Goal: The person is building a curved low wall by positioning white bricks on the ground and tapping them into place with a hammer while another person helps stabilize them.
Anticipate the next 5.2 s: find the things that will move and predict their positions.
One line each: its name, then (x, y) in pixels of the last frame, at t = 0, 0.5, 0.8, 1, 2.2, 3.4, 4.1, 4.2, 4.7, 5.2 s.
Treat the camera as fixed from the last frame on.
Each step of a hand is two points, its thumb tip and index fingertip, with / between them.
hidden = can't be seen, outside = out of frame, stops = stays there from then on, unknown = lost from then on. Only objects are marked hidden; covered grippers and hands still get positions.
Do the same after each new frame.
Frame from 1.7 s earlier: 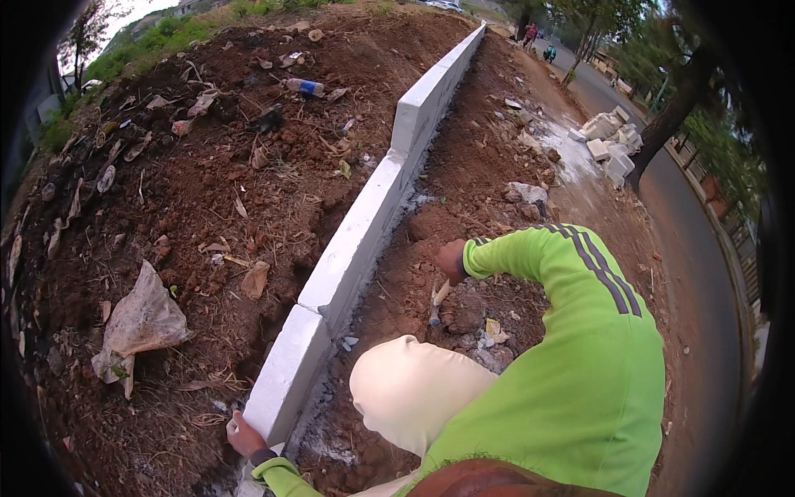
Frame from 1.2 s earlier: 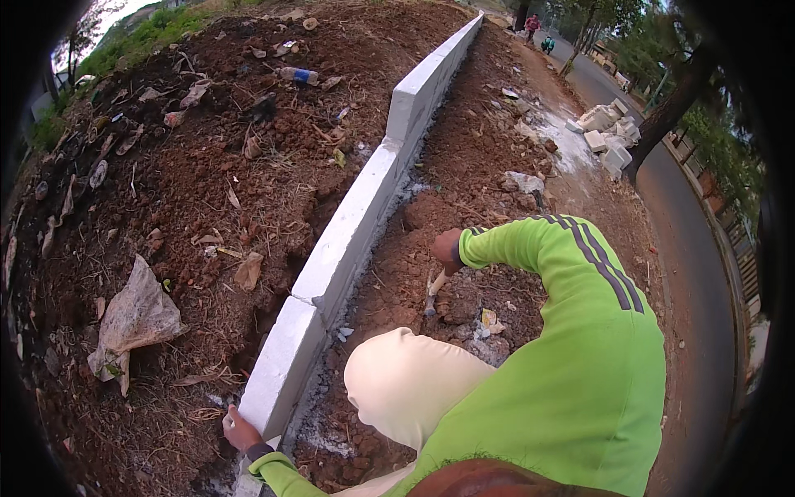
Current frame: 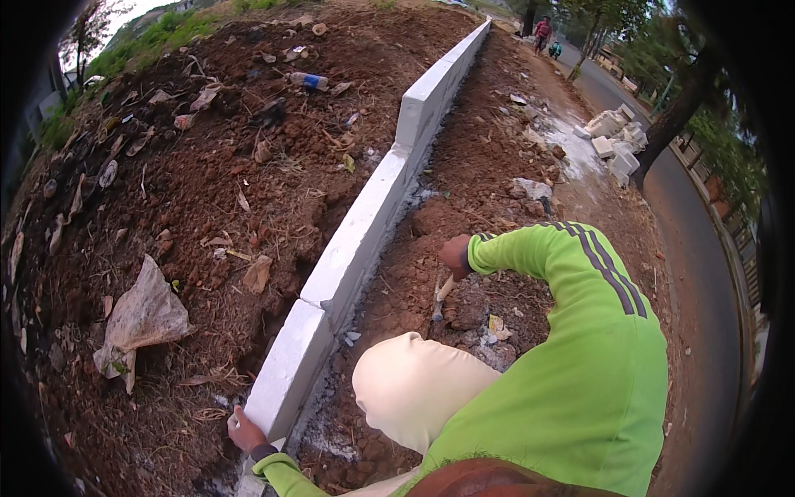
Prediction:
claw hammer with wooden handle: (442, 294) (440, 294) (442, 293) (441, 294) (442, 293) (442, 293) (457, 309) (464, 316) (510, 213) (574, 205)
right hand: (459, 282)/(458, 264) (457, 282)/(458, 265) (460, 282)/(460, 265) (459, 282)/(458, 264) (461, 280)/(459, 263) (459, 281)/(460, 266) (473, 327)/(475, 318) (474, 332)/(477, 324) (494, 222)/(501, 224) (578, 168)/(571, 190)

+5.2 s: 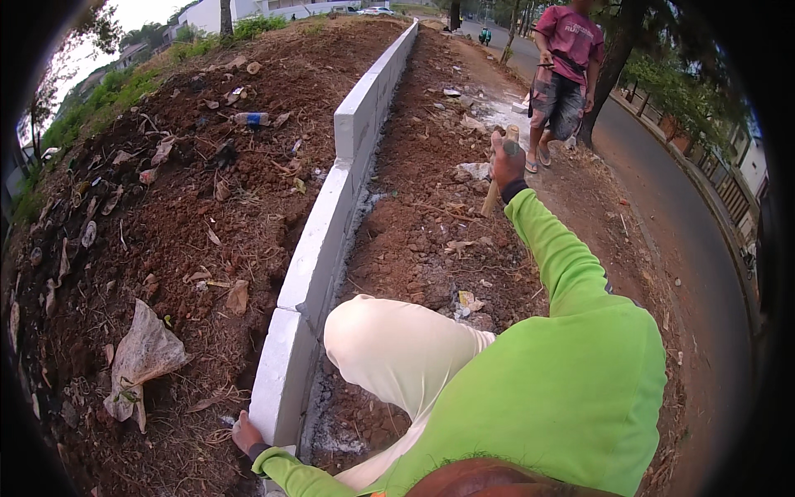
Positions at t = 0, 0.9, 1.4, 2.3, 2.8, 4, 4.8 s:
claw hammer with wooden handle: (501, 168) (576, 126) (395, 188) (198, 451) (240, 478) hidden hidden
dark metal chisel: hidden hidden (368, 178) (275, 451) stops
left hand: (244, 410)/(245, 419) (245, 410)/(250, 418) (243, 366)/(238, 364) (274, 456)/(278, 464) (273, 449)/(280, 453) (273, 451)/(280, 452) (275, 446)/(283, 446)
right hand: (495, 134)/(495, 155) (596, 102)/(585, 112) (378, 192)/(381, 189) (216, 457)/(209, 450) (239, 468)/(228, 470) outside outside

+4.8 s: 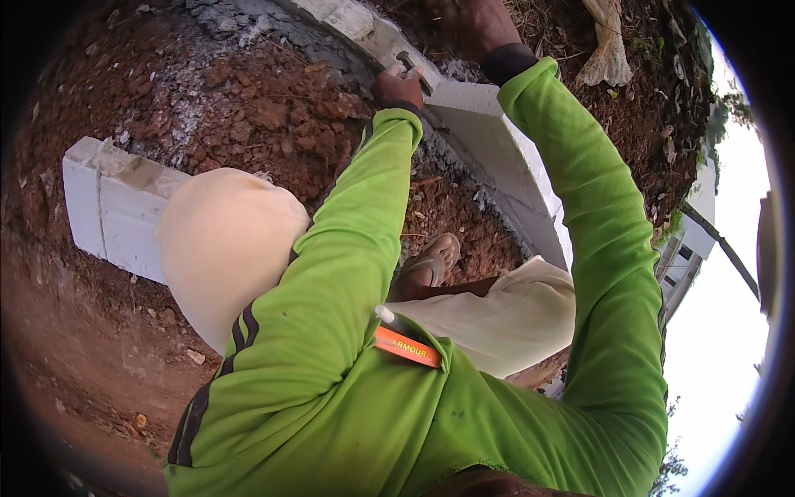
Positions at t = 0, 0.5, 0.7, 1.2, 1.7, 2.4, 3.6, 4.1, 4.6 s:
claw hammer with wooden handle: hidden (399, 40) (400, 35) (404, 23) (390, 29) (385, 38) (604, 220) (523, 257) (510, 266)
dark metal chisel: (414, 72) (413, 74) (408, 71) (413, 72) (411, 72) (400, 68) (413, 2) (539, 234) (507, 233)
left hand: (420, 70)/(409, 76) (417, 70)/(403, 72) (413, 67)/(400, 70) (418, 70)/(404, 73) (416, 68)/(405, 73) (404, 70)/(395, 72) outside (538, 242)/(519, 237) (508, 243)/(502, 237)
right hand: (438, 6)/outside (427, 42)/(393, 25) (424, 5)/outside (435, 39)/(416, 25) (421, 31)/(401, 14) (427, 45)/(413, 38) (582, 231)/(579, 223) (513, 272)/(511, 260) (500, 279)/(499, 274)

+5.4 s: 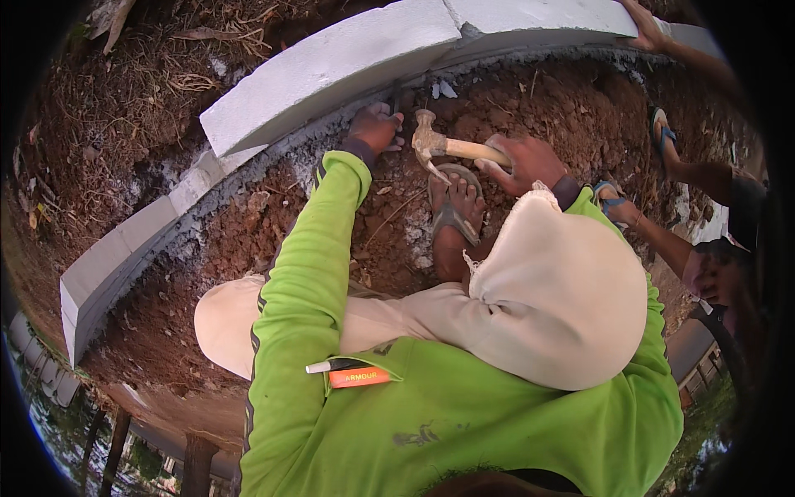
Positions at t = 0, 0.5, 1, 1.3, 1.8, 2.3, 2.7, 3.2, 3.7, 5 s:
claw hammer with wooden handle: (457, 148) (439, 170) (396, 175) (387, 179) (428, 187) (412, 229) (419, 230) (406, 196) (406, 187) (403, 186)
dark metal chisel: (394, 106) (367, 115) (330, 128) (336, 126) (365, 117) (363, 123) (364, 123) (363, 120) stops
left hand: (403, 114)/(397, 115) (370, 121)/(369, 119) (327, 133)/(333, 137) (336, 128)/(342, 132) (373, 121)/(375, 121) (363, 124)/(362, 120) (362, 120)/(362, 117) stops
right hand: (484, 166)/(493, 148) (470, 181)/(479, 163) (427, 183)/(434, 159) (416, 184)/(421, 163) (460, 193)/(460, 168) (441, 217)/(426, 197) (439, 212)/(430, 192) (434, 200)/(431, 181) (434, 187)/(432, 168) (430, 195)/(436, 176)

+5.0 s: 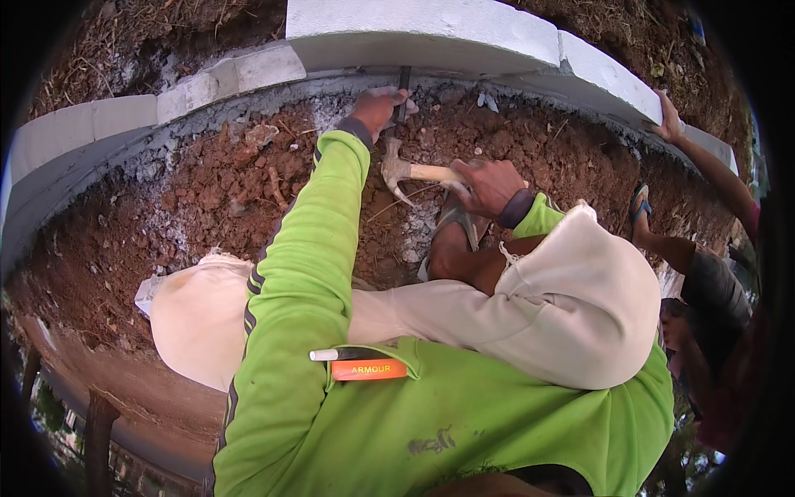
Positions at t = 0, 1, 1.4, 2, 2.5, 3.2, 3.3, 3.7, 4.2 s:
claw hammer with wooden handle: (425, 173) (516, 150) (520, 162) (525, 153) (505, 144) (473, 136) (456, 110) (458, 85) (542, 114)
dark metal chisel: (402, 93) (494, 172) hidden hidden hidden hidden hidden hidden hidden
large white brick: (422, 35) (422, 35) (439, 32) (139, 182) (158, 335) (165, 324) stops
left hand: (403, 92)/(405, 95) (482, 185)/(484, 156) (399, 48)/outside (160, 220)/(113, 182) (162, 363)/(166, 347) (94, 274)/(85, 274) (118, 170)/(121, 154) (446, 85)/(444, 86) (464, 53)/(469, 57)
right hand: (452, 190)/(459, 174) (501, 176)/(495, 175) (496, 180)/(489, 178) (496, 176)/(488, 172) (523, 151)/(518, 142) (478, 158)/(477, 138) (457, 147)/(453, 125) (452, 124)/(454, 105) (533, 142)/(540, 122)

